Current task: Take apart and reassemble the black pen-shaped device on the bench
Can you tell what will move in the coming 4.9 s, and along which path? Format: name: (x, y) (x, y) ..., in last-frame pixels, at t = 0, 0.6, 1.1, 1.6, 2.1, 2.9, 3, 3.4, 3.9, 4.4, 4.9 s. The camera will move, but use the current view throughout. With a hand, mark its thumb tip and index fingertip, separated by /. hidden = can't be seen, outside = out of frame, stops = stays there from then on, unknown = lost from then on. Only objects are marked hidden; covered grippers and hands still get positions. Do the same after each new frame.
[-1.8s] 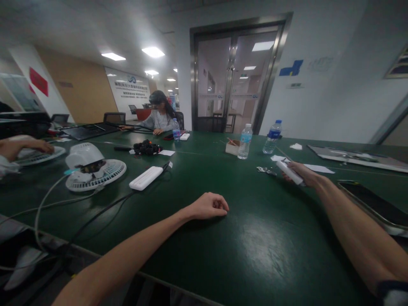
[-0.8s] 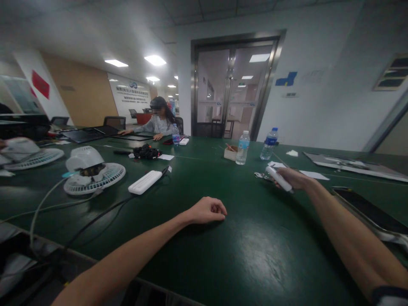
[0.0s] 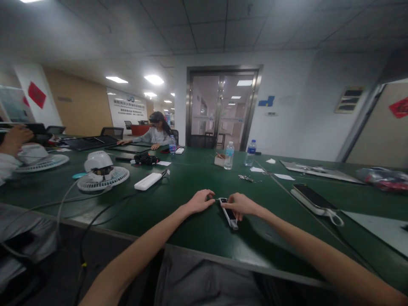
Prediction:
bunch of small metal parts and screws: (245, 178) (245, 178) (245, 178) (238, 176) (238, 183) (238, 199) stops
left hand: (215, 201)/(215, 196) (216, 204)/(216, 204) stops
right hand: (221, 205)/(228, 208) (252, 194)/(256, 190) (250, 175)/(257, 176) (238, 177)/(237, 175) (229, 189)/(228, 186) (250, 193)/(244, 193) (251, 193)/(246, 192) (244, 196)/(239, 194) (247, 199)/(244, 199) (237, 197)/(235, 198) (235, 205)/(231, 205)

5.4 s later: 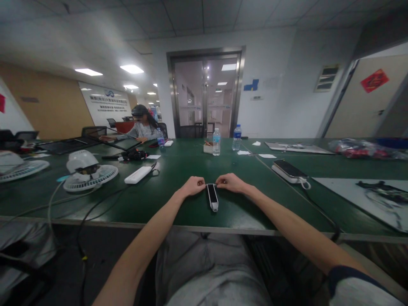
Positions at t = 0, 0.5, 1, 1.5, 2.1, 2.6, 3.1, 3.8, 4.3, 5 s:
right hand: (218, 187)/(216, 186) (215, 184)/(214, 183) (227, 176)/(224, 176) (229, 175)/(228, 176) (219, 183)/(218, 185) (219, 185)/(218, 185) (220, 186)/(217, 186) (220, 186)/(214, 185) (216, 186)/(212, 183) (227, 182)/(226, 180)

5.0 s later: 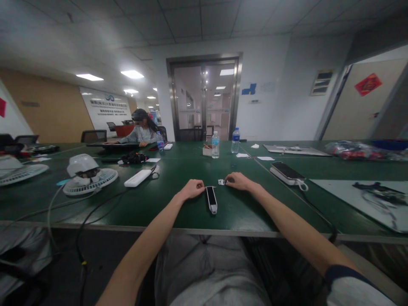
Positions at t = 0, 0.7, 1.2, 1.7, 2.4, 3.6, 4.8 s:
right hand: (227, 185)/(225, 182) (235, 179)/(234, 176) (225, 176)/(223, 177) (232, 176)/(230, 175) (230, 182)/(227, 182) (224, 182)/(225, 182) (226, 181)/(225, 180)

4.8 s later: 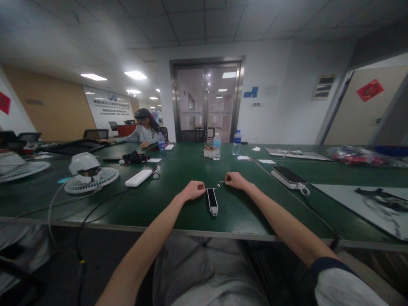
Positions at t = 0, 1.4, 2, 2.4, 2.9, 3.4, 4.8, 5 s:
right hand: (227, 182)/(226, 181) (225, 183)/(224, 183) (226, 183)/(225, 181) (224, 181)/(223, 180) (225, 182)/(222, 183) (224, 183)/(223, 183) (217, 190)/(216, 187) (217, 190)/(216, 187)

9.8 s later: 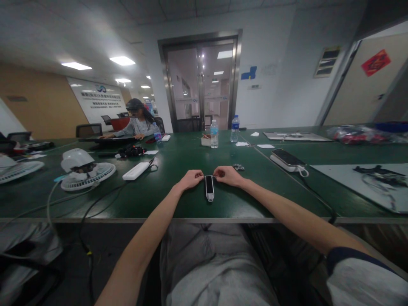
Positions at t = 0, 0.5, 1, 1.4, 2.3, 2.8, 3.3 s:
right hand: (217, 178)/(214, 177) (215, 178)/(214, 174) (216, 179)/(214, 175) (217, 178)/(214, 175) (221, 168)/(218, 169) (220, 171)/(220, 171) (231, 172)/(230, 171)

